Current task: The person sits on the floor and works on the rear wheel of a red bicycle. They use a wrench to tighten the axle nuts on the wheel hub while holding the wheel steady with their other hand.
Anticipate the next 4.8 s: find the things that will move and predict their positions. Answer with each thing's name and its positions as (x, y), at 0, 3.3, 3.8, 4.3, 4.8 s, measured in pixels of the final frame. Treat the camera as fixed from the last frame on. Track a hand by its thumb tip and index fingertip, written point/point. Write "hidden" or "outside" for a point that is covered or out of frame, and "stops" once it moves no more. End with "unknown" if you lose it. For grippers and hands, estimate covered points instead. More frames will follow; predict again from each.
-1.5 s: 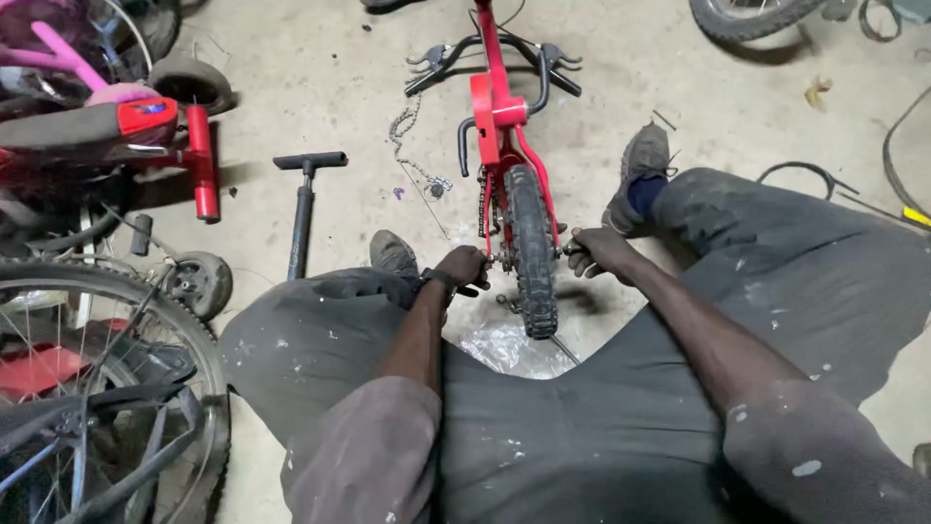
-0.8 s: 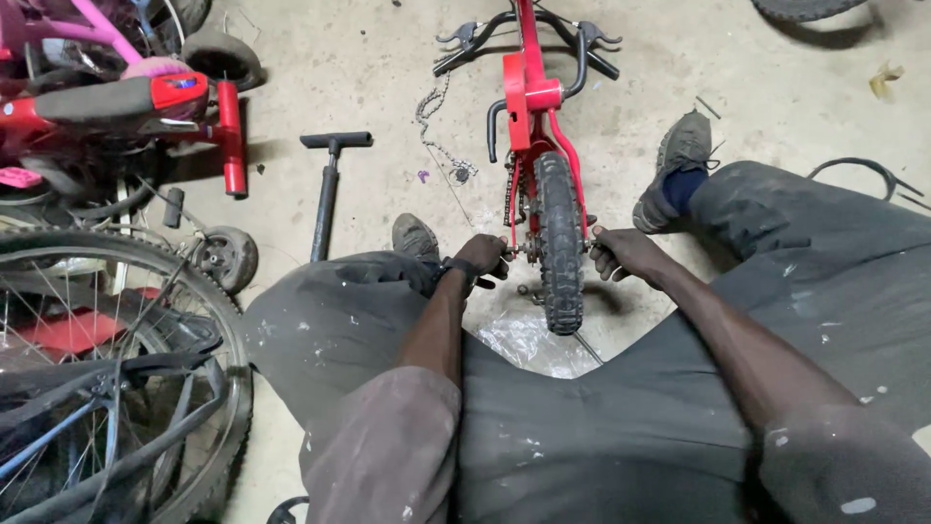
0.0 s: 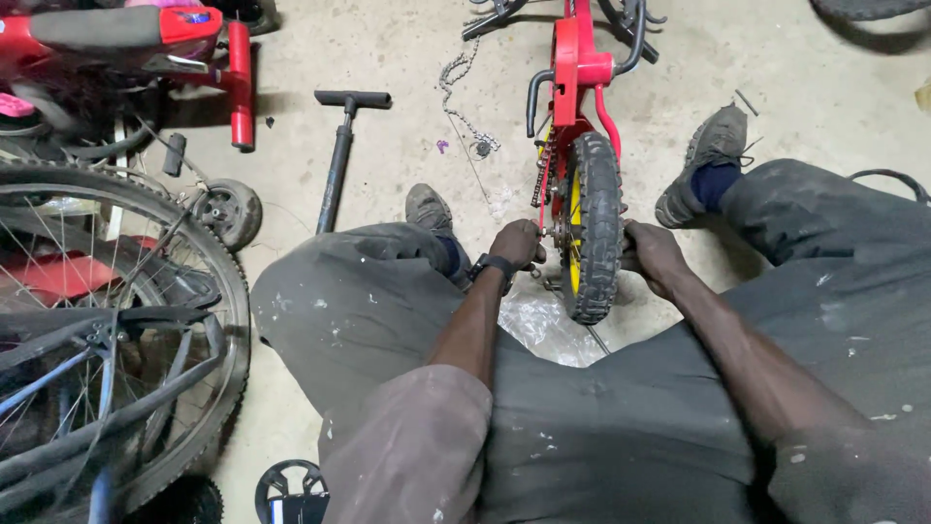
small red bicycle: (582, 73) (655, 67) stops
rear wheel with yellow rim and black tire: (592, 227) (597, 203) (600, 200) (609, 213) (613, 217)
bicycle drive chain: (543, 175) (543, 175) (568, 185) (575, 195) (575, 197)
right hand: (620, 220)/(616, 234) (591, 238)/(607, 202) (596, 229)/(609, 190) (606, 235)/(612, 204) (608, 238)/(615, 207)

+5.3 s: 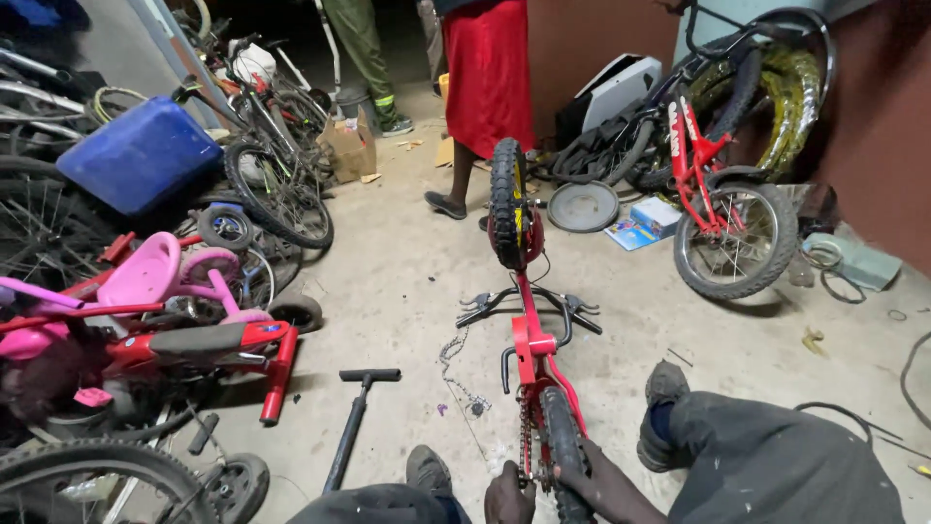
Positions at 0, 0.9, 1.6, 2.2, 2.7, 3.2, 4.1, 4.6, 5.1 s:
small red bicycle: (535, 346) (508, 335) (503, 341) (505, 339) (498, 335) (497, 334) (490, 336) stops
rear wheel with yellow rim and black tire: (566, 454) (555, 439) (553, 436) (549, 435) stops
bicycle drive chain: (525, 437) (513, 405) (511, 409) (512, 415) (507, 411) (505, 410) (511, 411) stops
left hand: (530, 482)/(518, 473) (516, 457)/(513, 444) (519, 470)/(515, 443) (522, 473)/(511, 460) (519, 472)/(512, 466) (520, 466)/(513, 468) (534, 477)/(526, 473) (537, 482)/(529, 478) (537, 480)/(529, 480)
right hand: (560, 470)/(565, 445) (544, 428)/(555, 435) (552, 415)/(560, 426) (542, 413)/(551, 425) (542, 415)/(549, 425) (545, 416)/(552, 425) (543, 414)/(550, 421) (540, 411)/(548, 419) (537, 424)/(546, 434)

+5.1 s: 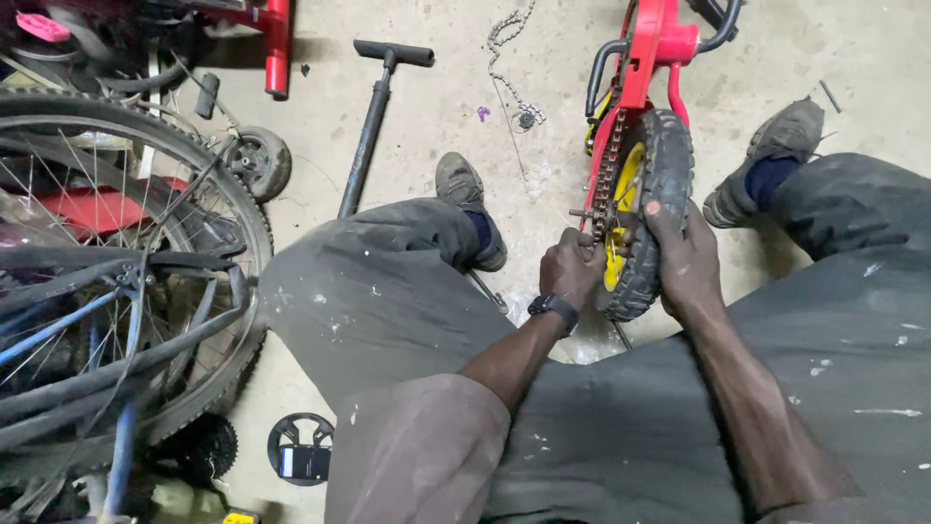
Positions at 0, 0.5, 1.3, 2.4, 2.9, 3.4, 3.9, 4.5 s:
rear wheel with yellow rim and black tire: (647, 213) (641, 218) (643, 212) (649, 217) (642, 221) (641, 219) (644, 229) (638, 231)
bicycle drive chain: (608, 176) (603, 181) (605, 166) (594, 181) (580, 185) (576, 182) (586, 192) (579, 178)
left hand: (597, 251)/(586, 247) (592, 249)/(582, 246) (585, 243)/(575, 244) (576, 243)/(568, 244) (570, 235)/(568, 236) (563, 238)/(558, 240) (571, 250)/(569, 247) (562, 230)/(564, 221)
right hand: (640, 202)/(644, 214) (647, 215)/(647, 228) (638, 207)/(645, 220) (658, 209)/(662, 216) (657, 208)/(664, 206) (646, 212)/(665, 192) (659, 223)/(673, 210) (633, 241)/(651, 230)

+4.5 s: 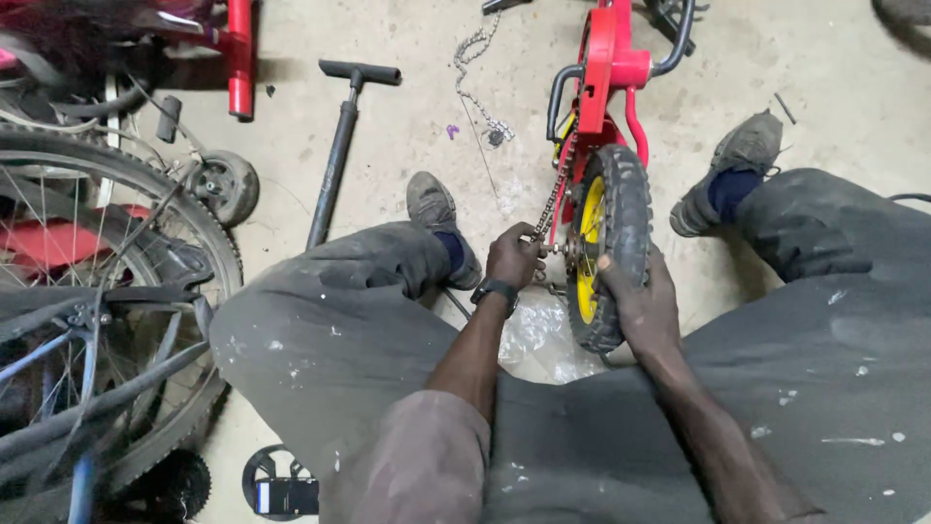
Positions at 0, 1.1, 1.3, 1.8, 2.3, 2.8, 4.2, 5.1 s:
rear wheel with yellow rim and black tire: (610, 247) (605, 244) (609, 245) (599, 242) (603, 242) (603, 239) (601, 224) (600, 230)
left hand: (540, 245)/(541, 236) (533, 236)/(532, 227) (533, 234)/(532, 225) (533, 230)/(529, 220) (535, 228)/(528, 219) (530, 226)/(522, 219) (549, 260)/(543, 256) (553, 267)/(544, 266)
right hand: (605, 258)/(623, 245) (570, 284)/(590, 274) (572, 284)/(594, 274) (566, 278)/(590, 262) (570, 274)/(591, 259) (576, 248)/(594, 237) (599, 193)/(613, 200) (596, 196)/(610, 205)

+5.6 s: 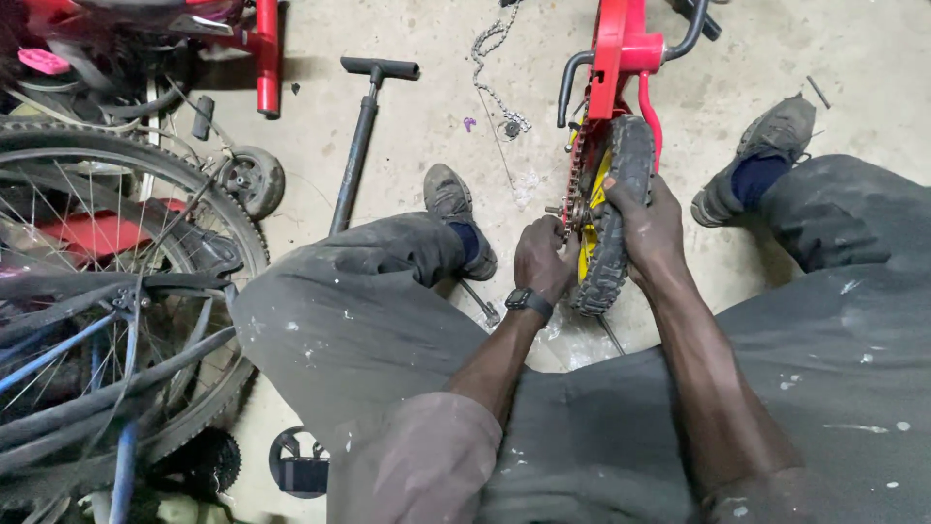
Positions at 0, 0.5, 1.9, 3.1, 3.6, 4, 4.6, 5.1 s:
left hand: (572, 238)/(562, 238) (578, 238)/(566, 240) (555, 209)/(559, 215) (547, 211)/(555, 216) (550, 219)/(554, 218) (554, 213)/(549, 216) (554, 212)/(552, 204) (551, 213)/(549, 205)
right hand: (609, 181)/(624, 187) (608, 181)/(621, 189) (669, 203)/(660, 205) (651, 211)/(646, 227) (650, 218)/(644, 228) (647, 212)/(641, 234) (650, 211)/(642, 231) (648, 204)/(643, 235)

